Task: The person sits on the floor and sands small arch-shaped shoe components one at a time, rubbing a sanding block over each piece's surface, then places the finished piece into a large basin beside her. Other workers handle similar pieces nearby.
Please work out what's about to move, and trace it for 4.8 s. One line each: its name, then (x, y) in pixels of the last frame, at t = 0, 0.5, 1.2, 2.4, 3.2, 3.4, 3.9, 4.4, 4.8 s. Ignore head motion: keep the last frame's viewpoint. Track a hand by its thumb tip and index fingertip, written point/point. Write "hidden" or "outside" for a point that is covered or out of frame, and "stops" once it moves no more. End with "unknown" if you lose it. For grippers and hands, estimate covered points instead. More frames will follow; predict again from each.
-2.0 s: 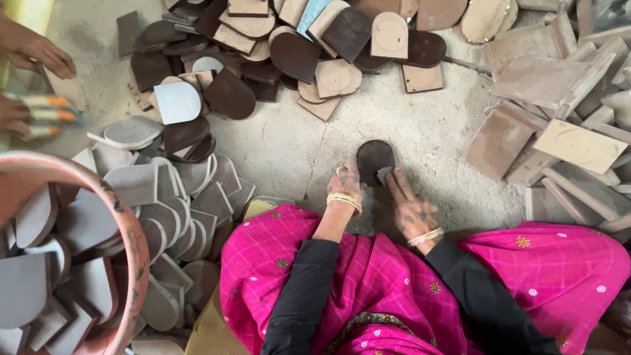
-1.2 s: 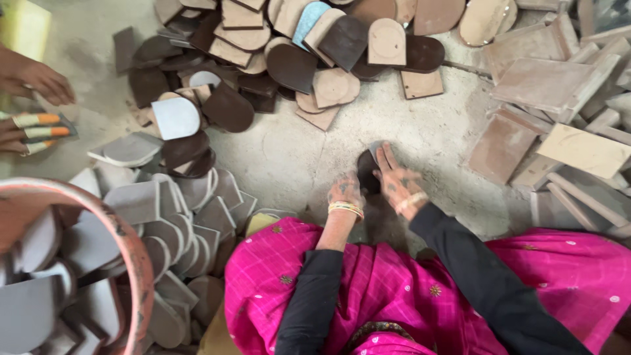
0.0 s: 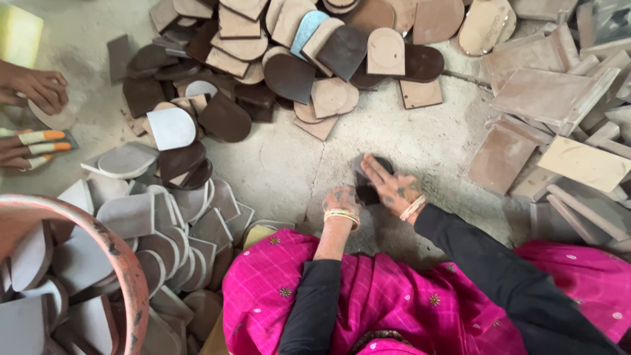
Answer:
small grey sanding pad: (366, 166) (364, 165) (365, 161) (381, 182) (380, 166) (378, 186) (359, 171) (358, 186) (391, 170)
right hand: (387, 191)/(364, 164) (377, 190)/(370, 161) (377, 189)/(369, 160) (403, 203)/(388, 173) (399, 207)/(387, 175) (399, 208)/(383, 177) (385, 204)/(361, 177) (389, 204)/(359, 180) (390, 191)/(389, 163)

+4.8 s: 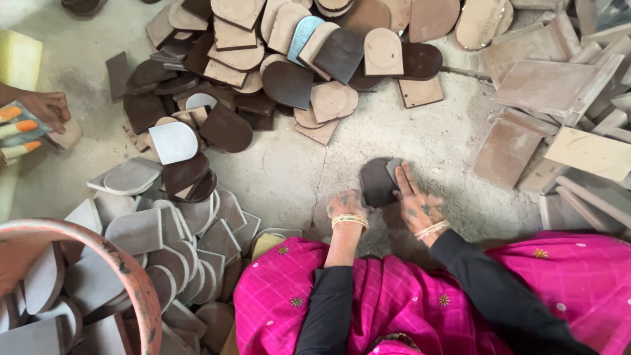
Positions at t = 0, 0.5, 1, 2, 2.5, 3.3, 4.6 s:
small grey sanding pad: (395, 170) (377, 177) (388, 170) (366, 183) (382, 163) (391, 206) (373, 169)
left hand: (367, 206)/(352, 192) (360, 207)/(355, 192) (365, 206)/(354, 192) (348, 166)/(341, 158) (366, 164)/(365, 159) (364, 196)/(343, 173) (363, 211)/(352, 202)
right hand: (395, 190)/(393, 162) (395, 196)/(389, 164) (408, 205)/(396, 176) (388, 201)/(367, 180) (401, 194)/(381, 173) (406, 227)/(395, 203) (389, 196)/(380, 166)

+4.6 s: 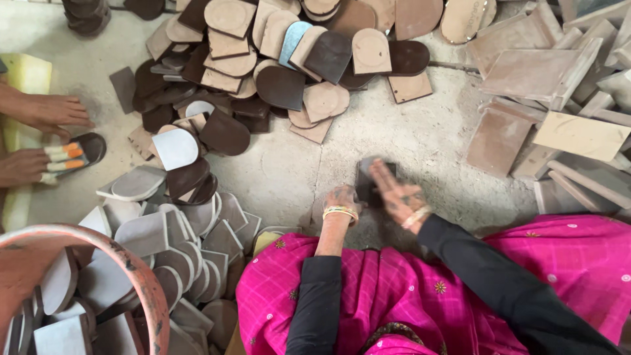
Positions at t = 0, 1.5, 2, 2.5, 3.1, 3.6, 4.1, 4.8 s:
small grey sanding pad: (371, 166) (387, 164) (367, 161) (380, 169) (361, 166) (374, 174) (385, 156) (367, 182)
left hand: (365, 208)/(353, 200) (376, 202)/(362, 193) (367, 206)/(361, 194) (369, 208)/(363, 199) (358, 211)/(351, 193) (366, 202)/(346, 168) (361, 198)/(351, 171) (341, 166)/(339, 148)
right hand: (388, 192)/(378, 162) (400, 185)/(380, 168) (385, 189)/(371, 163) (392, 197)/(384, 168) (384, 194)/(361, 168) (388, 196)/(384, 170) (400, 186)/(374, 175) (388, 174)/(393, 153)

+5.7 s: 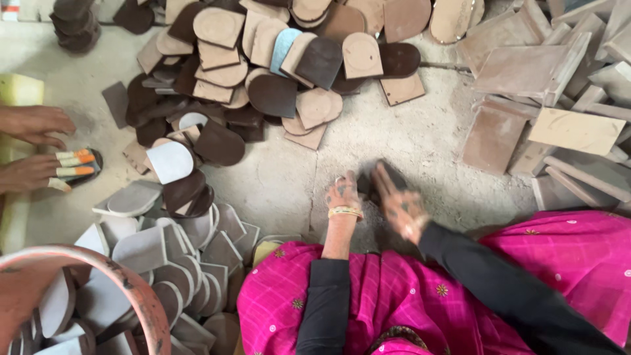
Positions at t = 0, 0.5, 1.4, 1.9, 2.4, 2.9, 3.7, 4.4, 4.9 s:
dark brown arch-shaped shoe piece: (381, 182) (388, 187) (368, 180) (367, 180) (371, 183) (364, 183) (350, 167) (368, 187) (376, 190)
small grey sanding pad: (374, 169) (387, 202) (350, 182) (382, 174) (370, 170) (371, 181) (379, 178) (388, 176) (382, 183)
left hand: (360, 199)/(350, 168) (367, 191)/(395, 164) (336, 179)/(328, 158) (357, 207)/(344, 167) (354, 203)/(342, 175) (354, 205)/(336, 179) (349, 175)/(338, 166) (376, 196)/(372, 184) (377, 200)/(373, 190)
right hand: (394, 192)/(369, 165) (398, 232)/(386, 207) (358, 205)/(351, 178) (387, 197)/(381, 172) (392, 198)/(373, 172) (390, 205)/(379, 178) (370, 209)/(366, 181) (393, 204)/(390, 179) (392, 211)/(389, 184)

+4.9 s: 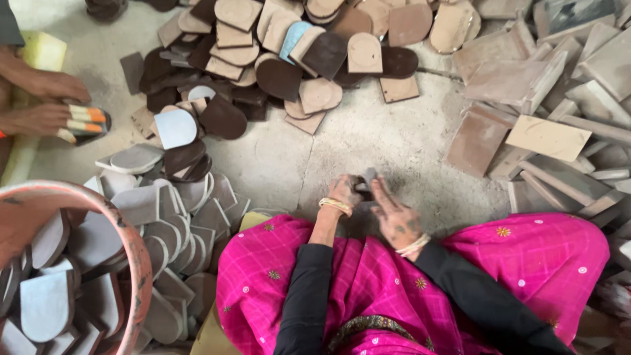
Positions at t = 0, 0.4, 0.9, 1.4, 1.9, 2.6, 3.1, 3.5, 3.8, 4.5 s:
dark brown arch-shaped shoe piece: (366, 187) (371, 190) (367, 188) (370, 182) (364, 186) (374, 183) (390, 175) (386, 176) (388, 174) (362, 195)
small grey sanding pad: (371, 177) (390, 179) (364, 181) (362, 175) (355, 180) (380, 177) (395, 165) (386, 169) (389, 165) (358, 187)
left hand: (366, 197)/(363, 187) (373, 202)/(373, 190) (381, 204)/(376, 192) (385, 200)/(384, 185) (379, 201)/(373, 189) (380, 190)/(372, 175) (396, 185)/(386, 170) (393, 183)/(388, 172) (393, 184)/(387, 172) (365, 207)/(364, 192)
right hand: (377, 205)/(377, 177) (401, 198)/(398, 173) (377, 203)/(366, 180) (378, 194)/(364, 173) (372, 198)/(360, 177) (395, 193)/(384, 172) (404, 183)/(393, 161) (402, 185)/(393, 161) (402, 185)/(390, 161) (382, 201)/(371, 180)

